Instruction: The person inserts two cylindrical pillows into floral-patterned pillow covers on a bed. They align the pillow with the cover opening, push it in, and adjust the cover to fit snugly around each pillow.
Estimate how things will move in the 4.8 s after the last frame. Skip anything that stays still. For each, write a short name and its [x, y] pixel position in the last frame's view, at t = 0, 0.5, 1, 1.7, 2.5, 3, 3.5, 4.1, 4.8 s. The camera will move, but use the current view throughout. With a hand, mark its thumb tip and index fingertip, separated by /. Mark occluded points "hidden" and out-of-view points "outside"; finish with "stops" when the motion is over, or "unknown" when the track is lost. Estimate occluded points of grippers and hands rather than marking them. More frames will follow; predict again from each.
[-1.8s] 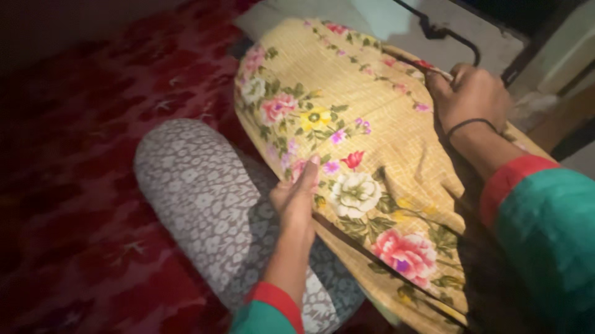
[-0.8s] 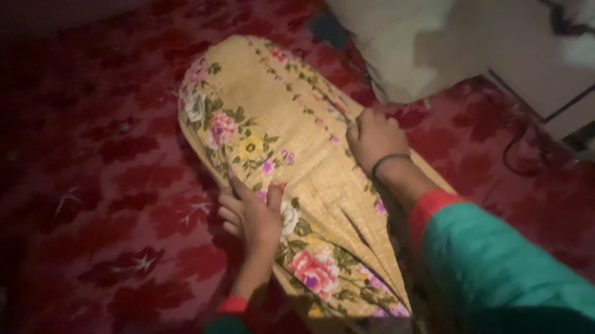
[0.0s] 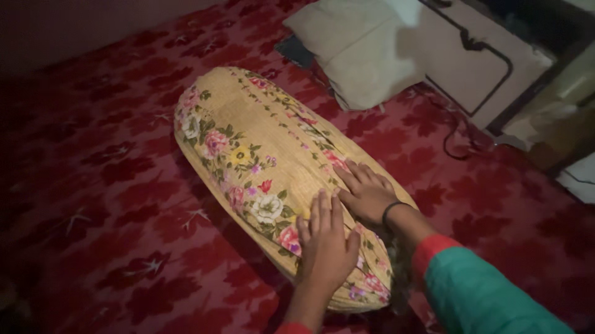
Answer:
yellow floral pillow cover: [284, 181] [298, 172] [309, 163] [315, 161] [305, 152] [324, 167] [322, 165] [319, 167] [322, 173]
left hand: [360, 228]/[332, 193] [395, 300]/[368, 209] [398, 278]/[374, 189] [399, 271]/[375, 185] [401, 263]/[377, 180] [403, 263]/[376, 179] [396, 245]/[389, 195] [384, 251]/[388, 207] [323, 257]/[338, 226]
right hand: [340, 192]/[339, 168] [378, 221]/[366, 196] [421, 246]/[415, 212] [401, 279]/[402, 270] outside [428, 260]/[439, 234] [420, 242]/[428, 219] [408, 240]/[427, 216] [423, 230]/[432, 197]

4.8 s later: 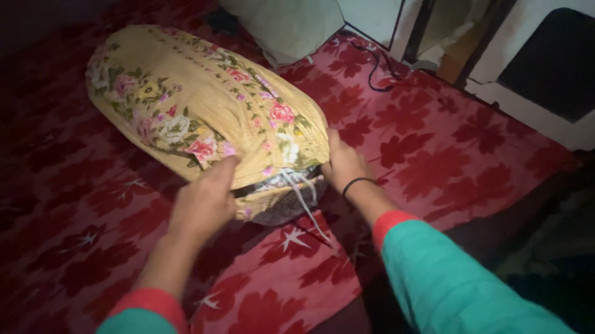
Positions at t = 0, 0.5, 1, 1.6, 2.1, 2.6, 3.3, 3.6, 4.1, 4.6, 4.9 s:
yellow floral pillow cover: [209, 116] [211, 128] [218, 118] [203, 123] [241, 142] [216, 127] [225, 135] [219, 129] [196, 111] [206, 115] [211, 120]
mauve bolster pillow with white flowers: hidden [282, 185] [282, 185] [282, 185] [282, 185] [282, 185] [282, 185] [282, 185] [282, 185] [264, 169] [265, 172]
left hand: [222, 192]/[232, 161] [162, 203]/[161, 170] [245, 210]/[240, 172] [278, 127]/[285, 120] [244, 106]/[261, 87] [299, 229]/[295, 228] [230, 233]/[230, 219] [237, 229]/[226, 206] [247, 149]/[234, 135] [243, 235]/[229, 177] [268, 230]/[240, 173]
right hand: [326, 161]/[329, 130] [342, 157]/[342, 138] [342, 152]/[348, 144] [336, 173]/[350, 155] [352, 206]/[356, 203] [332, 169]/[343, 150] [384, 135]/[397, 116] [364, 148]/[382, 135] [287, 194]/[282, 178] [313, 163]/[297, 122] [302, 167]/[311, 128]

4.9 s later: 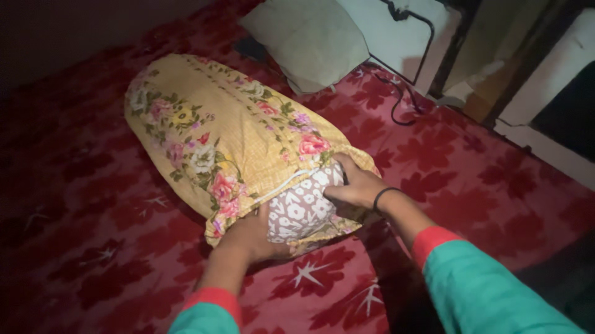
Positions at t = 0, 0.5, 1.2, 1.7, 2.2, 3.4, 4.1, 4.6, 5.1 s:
yellow floral pillow cover: [242, 139] [238, 143] [238, 139] [214, 135] [140, 167] outside outside outside outside
mauve bolster pillow with white flowers: [299, 204] [299, 204] [279, 217] [236, 205] outside hidden hidden hidden hidden
left hand: [288, 255]/[263, 193] [293, 237]/[270, 187] [258, 223]/[268, 210] [237, 222]/[245, 198] [89, 138]/[106, 114] outside outside outside outside
right hand: [327, 193]/[337, 154] [331, 197]/[342, 165] [330, 224]/[316, 190] [326, 201]/[305, 182] [175, 65]/[141, 56] outside outside outside outside

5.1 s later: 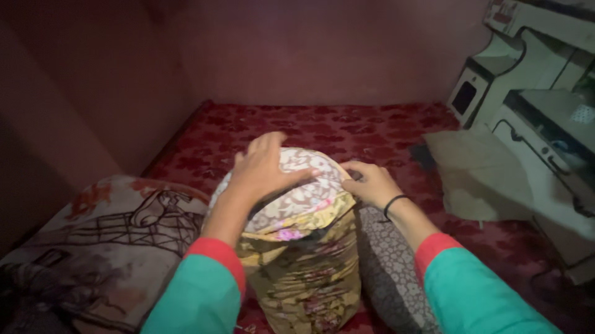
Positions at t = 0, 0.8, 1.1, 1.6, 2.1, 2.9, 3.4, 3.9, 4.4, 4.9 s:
yellow floral pillow cover: [302, 264] [300, 288] [301, 295] [288, 295] [303, 281] [307, 300] [303, 294] [302, 295] [308, 298] [306, 291]
mauve bolster pillow with white flowers: [288, 195] [286, 224] [285, 224] [281, 227] [303, 208] [312, 224] [314, 217] [324, 227] [323, 224] [318, 212]
left hand: [317, 174]/[282, 134] [320, 190]/[302, 178] [325, 189]/[301, 173] [261, 164]/[268, 151] [251, 193]/[261, 192] [264, 240]/[257, 229] [264, 196]/[263, 195] [329, 214]/[310, 181] [323, 206]/[304, 190] [325, 190]/[305, 162]
right hand: [343, 184]/[340, 168] [350, 220]/[350, 212] [343, 207]/[347, 197] [268, 185]/[278, 159] [293, 200]/[316, 161] [305, 204]/[324, 185] [312, 196]/[331, 181] [346, 171]/[341, 180] [363, 176]/[353, 180] [366, 173]/[366, 179]

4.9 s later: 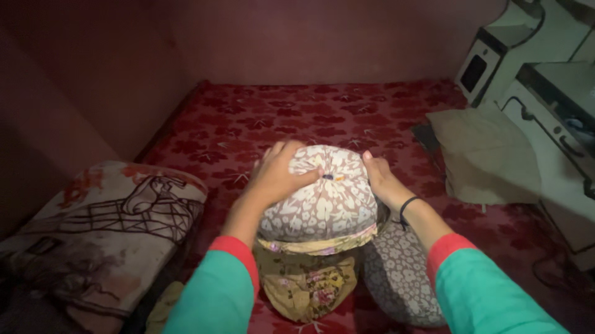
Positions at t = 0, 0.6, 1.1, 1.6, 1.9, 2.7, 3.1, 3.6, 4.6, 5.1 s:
yellow floral pillow cover: [307, 278] [310, 269] [307, 268] [300, 273] [306, 271] [296, 278] [296, 283] [294, 280] [308, 255] [311, 235]
mauve bolster pillow with white flowers: [318, 199] [307, 192] [301, 191] [290, 195] [294, 198] [294, 215] [306, 223] [329, 225] [331, 181] [325, 169]
left hand: [324, 177]/[304, 147] [324, 184]/[306, 133] [310, 176]/[290, 132] [297, 196]/[284, 149] [298, 207]/[283, 159] [269, 161]/[276, 156] [272, 202]/[276, 199] [268, 217]/[268, 210] [282, 213]/[281, 191] [276, 205]/[273, 191]
right hand: [369, 156]/[369, 163] [349, 187]/[368, 182] [348, 219]/[351, 183] [347, 219]/[353, 203] [351, 218]/[352, 207] [286, 151]/[298, 164] [309, 167]/[325, 177] [349, 159]/[366, 177] [391, 182]/[384, 172] [363, 212]/[367, 192]

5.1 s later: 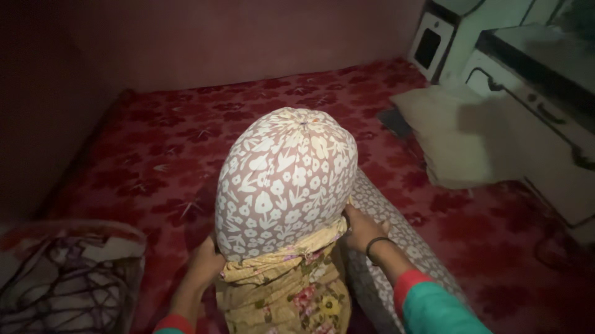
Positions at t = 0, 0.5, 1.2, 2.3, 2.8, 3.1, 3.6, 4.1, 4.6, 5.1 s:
yellow floral pillow cover: [284, 288] [272, 252] [263, 244] [274, 252] [278, 260] [273, 264] [275, 262] [279, 270] [278, 283] [279, 297]
mauve bolster pillow with white flowers: [286, 190] [263, 176] [254, 192] [251, 195] [254, 197] [253, 198] [252, 196] [255, 203] [251, 208] [252, 211]
left hand: [230, 250]/[223, 230] [222, 235]/[225, 226] [223, 240]/[222, 238] [246, 256]/[227, 238] [234, 251]/[230, 242] [226, 265]/[229, 245] [235, 266]/[224, 248] [234, 267]/[228, 252] [241, 292]/[223, 268] [244, 323]/[250, 313]
right hand: [345, 239]/[344, 211] [317, 212]/[314, 195] [302, 228]/[296, 209] [306, 223]/[302, 215] [306, 228]/[305, 224] [311, 234]/[305, 221] [308, 230]/[309, 224] [312, 244]/[310, 233] [316, 274]/[319, 259] [340, 315]/[334, 303]

